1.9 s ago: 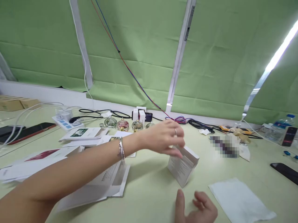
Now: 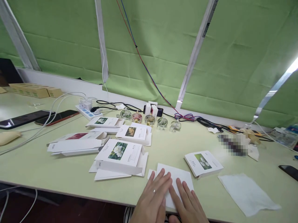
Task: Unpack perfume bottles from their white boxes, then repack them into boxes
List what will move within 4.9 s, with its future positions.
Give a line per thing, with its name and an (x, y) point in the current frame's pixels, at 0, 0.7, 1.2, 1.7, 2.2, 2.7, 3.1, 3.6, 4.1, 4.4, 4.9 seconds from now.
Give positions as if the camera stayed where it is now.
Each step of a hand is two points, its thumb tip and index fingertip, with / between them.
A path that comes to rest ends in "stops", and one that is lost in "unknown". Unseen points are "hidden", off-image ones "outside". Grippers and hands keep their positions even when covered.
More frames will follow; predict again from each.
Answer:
white perfume box with green flower picture: (203, 164) (203, 164) (200, 162) (178, 196) (183, 186) (177, 187) (179, 192) (177, 187) (184, 179) stops
white cardboard insert: (172, 183) (165, 142) stops
left hand: (160, 197)/(173, 181) (152, 203)/(164, 199) (150, 205)/(163, 198) (171, 210)/(167, 178) (169, 197)/(166, 163) (164, 185)/(162, 178) (166, 187)/(166, 177) (163, 183)/(158, 165) (172, 171)/(170, 157) (169, 169)/(169, 156) (169, 172)/(165, 153)
right hand: (168, 206)/(168, 188) (166, 148)/(166, 143) (200, 167)/(200, 157) (198, 183)/(197, 168) (201, 176)/(198, 168) (200, 190)/(191, 180) (201, 196)/(191, 187) (203, 180)/(203, 168) (203, 183)/(194, 175) (204, 182)/(197, 177) (200, 180)/(194, 171)

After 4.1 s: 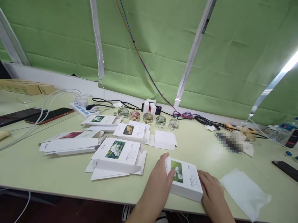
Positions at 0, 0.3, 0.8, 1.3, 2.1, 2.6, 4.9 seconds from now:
white perfume box with green flower picture: (183, 177) (182, 177) (182, 176) (182, 177) (177, 195) (213, 139) (164, 138)
left hand: (171, 169)/(169, 155) (167, 167)/(167, 154) (168, 170)/(163, 152) (169, 171)/(167, 153) (163, 181)/(162, 164) (157, 175)/(154, 161) (160, 184)/(165, 176)
right hand: (202, 180)/(192, 173) (202, 179)/(195, 175) (199, 177)/(193, 169) (200, 177)/(195, 162) (194, 206)/(186, 188) (221, 164)/(213, 145) (199, 125)/(199, 119)

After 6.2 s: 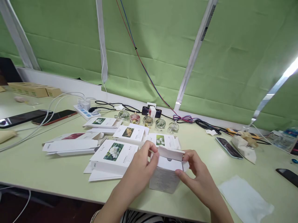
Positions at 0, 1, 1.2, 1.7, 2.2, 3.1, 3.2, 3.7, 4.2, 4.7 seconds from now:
white perfume box with green flower picture: (167, 170) (168, 186) (170, 186) (168, 196) (172, 186) (167, 189) (171, 187) (190, 178) (198, 174) (198, 174)
small silver perfume cap: hidden hidden hidden hidden hidden hidden hidden (147, 166) (142, 159) (144, 159)
left hand: (159, 153)/(160, 156) (171, 198)/(163, 162) (163, 185)/(157, 163) (162, 183)/(161, 175) (163, 196)/(166, 173) (165, 196)/(170, 186) (163, 190)/(167, 187) (148, 165)/(150, 163) (146, 160)/(148, 156) (148, 161)/(151, 154)

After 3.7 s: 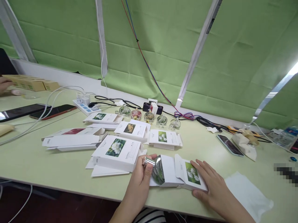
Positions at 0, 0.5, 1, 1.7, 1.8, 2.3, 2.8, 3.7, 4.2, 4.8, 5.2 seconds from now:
white perfume box with green flower picture: (191, 173) (201, 170) stops
round clear glass perfume bottle: (157, 171) (153, 168) (159, 170) (157, 170) (158, 170) (158, 169) (157, 169) (159, 170) (161, 175) (163, 173) (164, 174)
white cardboard insert: (169, 172) (168, 172) (170, 169) (202, 142) (196, 146) (192, 141) (193, 142) (192, 145) stops
small silver perfume cap: (149, 162) (145, 155) (148, 155) (157, 160) (158, 160) (159, 160) (157, 159) (162, 162) (165, 163) (184, 127) (182, 132)
left hand: (152, 161)/(153, 159) (149, 156)/(151, 152) (153, 157)/(154, 150) (159, 162)/(161, 160) (160, 162)/(162, 161) (160, 163)/(163, 160) (158, 162)/(161, 161) (163, 167)/(165, 162) (168, 176)/(172, 158) (164, 179)/(170, 163) (165, 180)/(167, 163)
right hand: (195, 187)/(191, 162) (180, 195)/(171, 164) (171, 186)/(173, 162) (211, 143)/(211, 137) (206, 149)/(203, 141) (195, 149)/(193, 139) (205, 138)/(199, 137) (195, 147)/(193, 144) (160, 169)/(163, 166) (183, 125)/(184, 124) (183, 126)/(184, 128)

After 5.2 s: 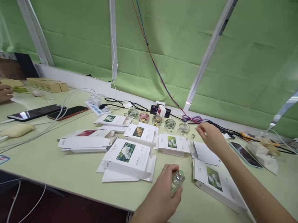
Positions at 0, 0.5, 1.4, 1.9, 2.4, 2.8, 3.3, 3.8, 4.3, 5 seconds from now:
round clear glass perfume bottle: (176, 182) (176, 185) (176, 183) (175, 183) (185, 179) (201, 127) (193, 129) (193, 129) (193, 129) (195, 133)
left hand: (178, 189)/(180, 170) (180, 188)/(183, 183) (177, 193)/(181, 174) (179, 194)/(176, 175) (182, 199)/(174, 169) (178, 198)/(174, 167) (177, 197)/(174, 167) stops
right hand: (195, 130)/(196, 134) (175, 170)/(181, 178) (195, 139)/(198, 140) (184, 172)/(175, 171) (195, 176)/(187, 167) (203, 126)/(204, 124) (201, 132)/(201, 132) (196, 140)/(195, 139) (196, 140)/(198, 142) (199, 131)/(198, 129)

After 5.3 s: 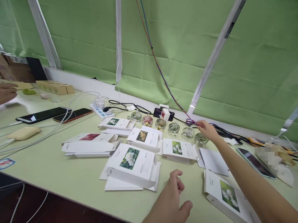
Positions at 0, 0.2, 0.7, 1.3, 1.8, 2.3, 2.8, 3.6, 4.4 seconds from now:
white perfume box with green flower picture: (228, 198) (228, 198) (228, 198) (228, 198) (226, 196) (190, 191) (199, 190) (198, 194) (190, 197)
left hand: (186, 207)/(182, 176) (185, 207)/(181, 176) (184, 210)/(182, 177) (184, 205)/(182, 176) (187, 202)/(185, 179) (188, 191)/(181, 171) (187, 189)/(180, 172) (187, 191)/(178, 171) (189, 196)/(187, 193)
right hand: (197, 127)/(196, 124) (187, 127)/(187, 125) (187, 131)/(187, 129) (196, 126)/(196, 118) (237, 219)/(222, 180) (184, 207)/(190, 176) (217, 201)/(209, 184) (219, 202)/(207, 186) (179, 222)/(185, 195)

